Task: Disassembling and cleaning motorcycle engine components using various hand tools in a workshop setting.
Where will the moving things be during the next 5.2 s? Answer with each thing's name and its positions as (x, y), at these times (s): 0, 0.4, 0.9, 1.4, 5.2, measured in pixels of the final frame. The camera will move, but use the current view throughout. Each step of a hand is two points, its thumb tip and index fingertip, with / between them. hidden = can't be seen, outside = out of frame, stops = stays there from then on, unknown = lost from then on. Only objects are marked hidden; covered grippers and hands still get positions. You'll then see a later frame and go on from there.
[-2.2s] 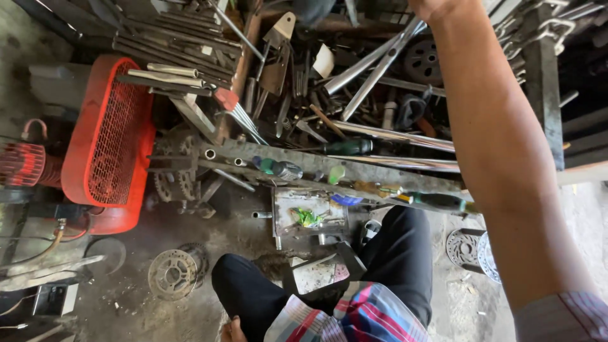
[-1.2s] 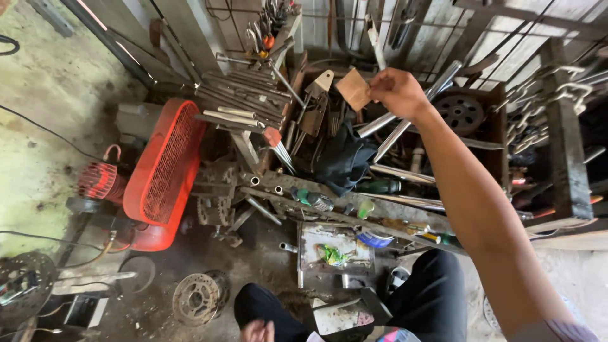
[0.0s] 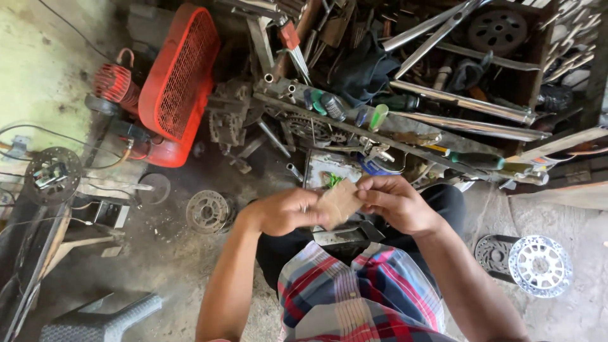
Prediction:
brown sandpaper piece: (339, 203) (361, 193) (412, 220) (450, 240) hidden
left hand: (324, 214)/(327, 214) (353, 219)/(360, 219) (348, 250)/(346, 244) (346, 254)/(345, 248) unknown
right hand: (360, 195)/(354, 194) (363, 201)/(349, 186) (443, 232)/(455, 222) (444, 244)/(461, 235) (554, 297)/(558, 276)

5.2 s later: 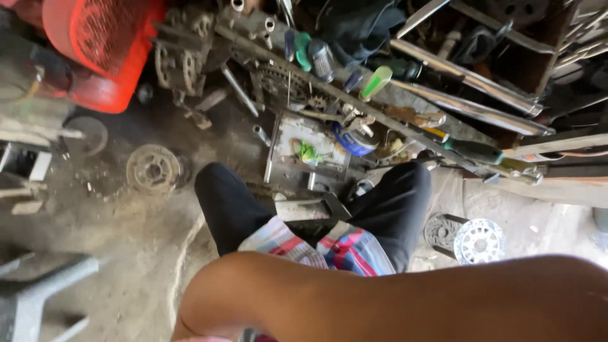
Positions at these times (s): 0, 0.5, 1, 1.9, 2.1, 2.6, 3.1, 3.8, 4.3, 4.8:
dark blue-grey rag: (357, 27) (357, 27) (357, 27) outside outside (324, 65) (298, 139) (298, 167) (314, 163) (314, 161)
right hand: (502, 280)/(509, 262) (386, 231)/(397, 214) (406, 100)/(402, 107) outside outside outside (357, 116)/(363, 110) (353, 159)/(355, 145) (345, 152)/(342, 155) (348, 165)/(331, 161)

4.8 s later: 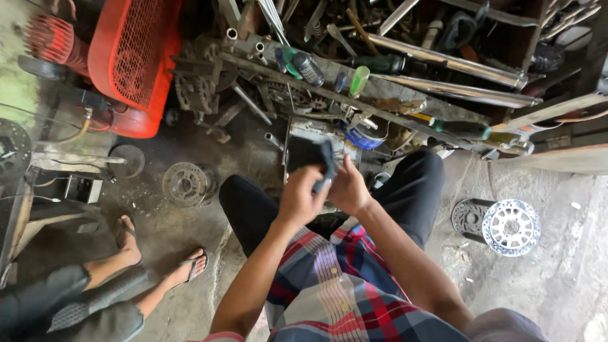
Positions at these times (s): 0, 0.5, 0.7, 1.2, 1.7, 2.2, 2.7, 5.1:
dark blue-grey rag: (312, 159) (325, 175) (325, 182) (337, 181) (337, 174) (338, 178) (332, 132) (299, 199)
left hand: (318, 176)/(309, 172) (320, 182)/(309, 167) (304, 163)/(300, 156) outside outside outside outside outside
right hand: (344, 156)/(328, 156) (341, 169)/(322, 172) (340, 171)/(323, 174) (348, 172)/(337, 177) (344, 167)/(336, 176) (344, 174)/(338, 182) (346, 142)/(334, 141) (302, 203)/(294, 198)

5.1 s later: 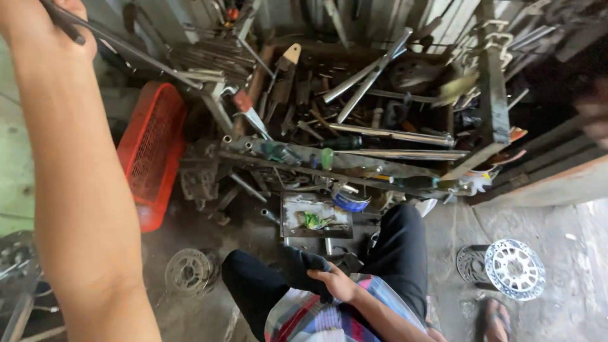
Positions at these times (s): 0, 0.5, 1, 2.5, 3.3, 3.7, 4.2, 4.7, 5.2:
dark blue-grey rag: (306, 270) (263, 155) (206, 61) (229, 240) (317, 267) (299, 275) (309, 264) (314, 264) (305, 258)
T-handle socket wrench: (133, 52) (161, 67) (204, 31) (203, 235) (297, 264) (289, 267) (305, 257) (314, 259) (304, 250)
left hand: outside outside/(119, 13) unknown
right hand: (310, 274)/(301, 271) (282, 146)/(263, 143) (194, 72)/(191, 37) (220, 246)/(224, 231) (318, 266)/(315, 246) (330, 271)/(301, 256) (310, 271)/(306, 259) (314, 268)/(312, 262) (305, 262)/(305, 256)

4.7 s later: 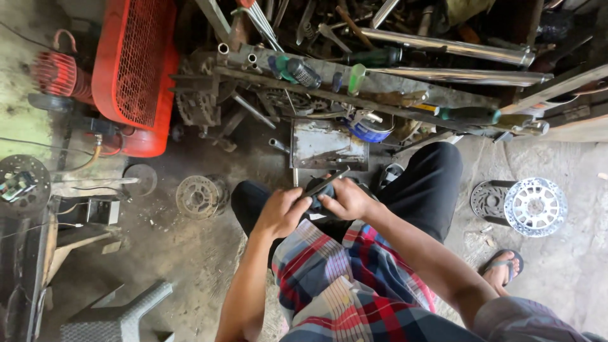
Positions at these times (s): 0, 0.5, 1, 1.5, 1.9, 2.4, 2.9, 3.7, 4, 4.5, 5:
dark blue-grey rag: (320, 194) (310, 186) (324, 195) (309, 191) (330, 175) (314, 201) (319, 198) (315, 208) (318, 215) (312, 199) (326, 202)
T-handle socket wrench: (321, 188) (310, 178) (309, 184) (269, 182) (240, 189) (256, 186) (271, 187) (248, 171) (249, 172) (251, 170) (271, 165)
left hand: (309, 202)/(299, 205) (294, 189)/(295, 200) (254, 180)/(267, 191) (244, 180)/(269, 186) (209, 194)/(238, 194) (222, 177)/(246, 183) (240, 168)/(257, 183) (229, 165)/(253, 180) (227, 168)/(253, 181) (226, 164)/(255, 175) (259, 171)/(276, 161)
right hand: (320, 198)/(319, 191) (311, 191)/(310, 184) (322, 196)/(332, 190) (307, 203)/(318, 199) (352, 166)/(339, 165) (324, 178)/(323, 187) (326, 176)/(311, 192) (331, 178)/(305, 189) (330, 182)/(306, 189) (304, 207)/(307, 200) (319, 202)/(323, 197)

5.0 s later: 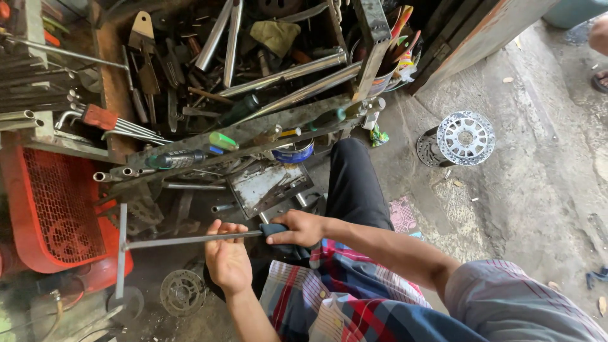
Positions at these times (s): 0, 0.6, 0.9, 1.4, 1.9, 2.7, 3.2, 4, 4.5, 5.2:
dark blue-grey rag: (279, 237) (273, 230) (277, 235) (272, 225) (279, 208) (286, 211) (284, 213) (275, 236) (269, 240) (247, 234)
T-handle socket wrench: (209, 238) (214, 246) (218, 251) (216, 247) (221, 247) (228, 243) (229, 237) (241, 207) (244, 209) (231, 186)
left hand: (199, 251)/(210, 233) (229, 236)/(221, 234) (229, 249)/(218, 238) (227, 237)/(221, 237) (237, 234)/(239, 228) (218, 244)/(224, 239) (236, 234)/(239, 229) (252, 220)/(245, 217) (248, 241)/(240, 238) (263, 258)/(273, 259)
right hand: (270, 242)/(276, 233) (269, 242)/(278, 226) (273, 243)/(283, 230) (267, 237)/(276, 221) (274, 188)/(277, 202) (289, 178)/(280, 192) (295, 191)/(298, 203) (266, 210)/(257, 223) (259, 219)/(252, 224) (252, 189)/(232, 227)

